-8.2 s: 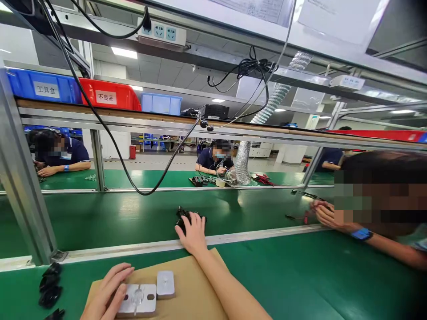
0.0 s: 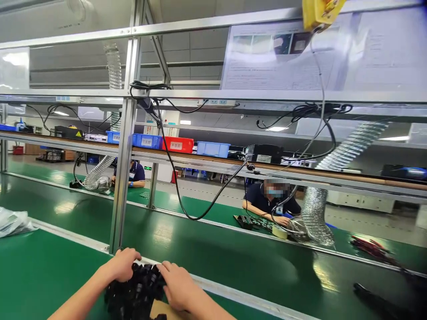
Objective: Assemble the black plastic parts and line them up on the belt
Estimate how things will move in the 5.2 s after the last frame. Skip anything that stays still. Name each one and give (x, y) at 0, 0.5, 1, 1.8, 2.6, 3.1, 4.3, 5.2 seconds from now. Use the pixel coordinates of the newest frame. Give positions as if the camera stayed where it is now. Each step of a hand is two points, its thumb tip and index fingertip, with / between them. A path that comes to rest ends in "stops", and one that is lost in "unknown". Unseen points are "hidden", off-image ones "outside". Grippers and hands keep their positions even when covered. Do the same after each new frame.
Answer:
black plastic stemmed cap: hidden (199, 278) (223, 283) (221, 297) (219, 302) (217, 305) (217, 312) (219, 314)
round black plastic socket: hidden (138, 257) (159, 273) (206, 309) (205, 304) (206, 306) (205, 310) (207, 311)
left hand: (127, 275)/(142, 263) (135, 264)/(142, 261) unknown
right hand: (168, 295)/(158, 270) (196, 282)/(193, 277) (226, 284)/(222, 279) (222, 303)/(220, 293) (225, 306)/(218, 295) (221, 310)/(216, 301) (216, 313)/(213, 310) (215, 313)/(215, 319)

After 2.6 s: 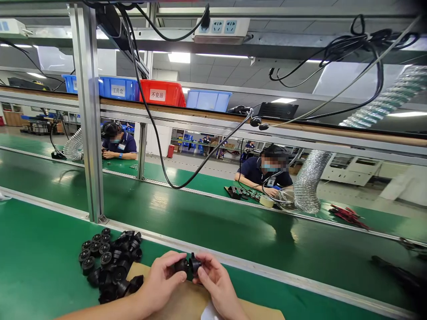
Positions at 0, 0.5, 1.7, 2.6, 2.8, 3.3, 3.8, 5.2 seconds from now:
black plastic stemmed cap: (195, 264) (193, 267) (192, 272) (194, 274) (191, 270) (192, 272) (190, 268) (193, 271)
left hand: (186, 273)/(190, 256) (188, 275)/(190, 257) (186, 283)/(191, 268) (186, 282)/(191, 266) (186, 278)/(191, 264) (186, 282)/(192, 266) (187, 276)/(189, 261) (188, 279)/(190, 265)
right hand: (200, 268)/(195, 257) (196, 272)/(192, 263) (190, 274)/(189, 270) (190, 274)/(190, 277) (189, 269)/(186, 268) (188, 269)/(187, 272) (189, 271)/(185, 264) (188, 273)/(186, 268)

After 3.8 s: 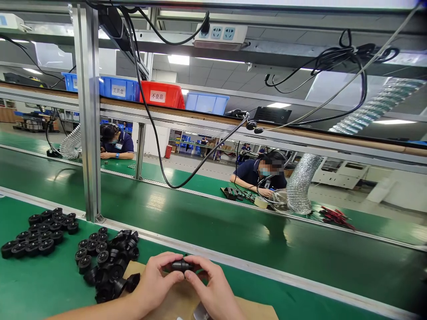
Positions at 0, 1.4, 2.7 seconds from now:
right hand: (185, 269)/(182, 262) (184, 271)/(183, 266) (188, 265)/(191, 278)

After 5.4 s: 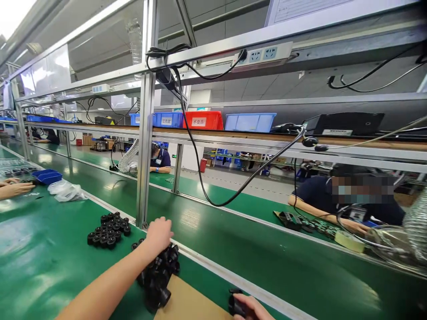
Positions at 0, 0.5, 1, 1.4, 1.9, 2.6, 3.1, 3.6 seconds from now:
black plastic stemmed cap: hidden hidden (238, 296) (238, 298) (237, 307) (236, 306) (235, 312) (235, 311)
round black plastic socket: hidden hidden hidden (216, 297) (222, 299) (220, 298) (221, 304) (223, 306)
left hand: (172, 237)/(171, 233) (153, 227)/(158, 228) outside/(232, 308) (223, 315)/(226, 298) (228, 314)/(235, 294) (226, 312)/(230, 292) (226, 318)/(232, 301) (225, 318)/(233, 301)

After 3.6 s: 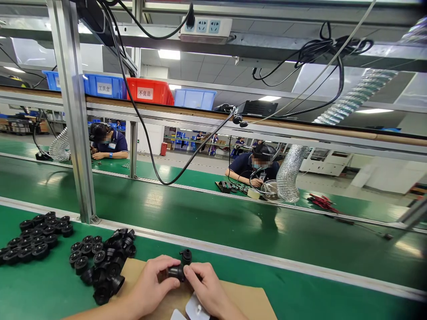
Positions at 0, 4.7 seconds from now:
black plastic stemmed cap: (183, 272) (185, 258)
round black plastic socket: (174, 272) (168, 250)
left hand: (176, 281)/(182, 264) (169, 254)/(174, 239)
right hand: (184, 269)/(188, 284) (183, 267)/(186, 254)

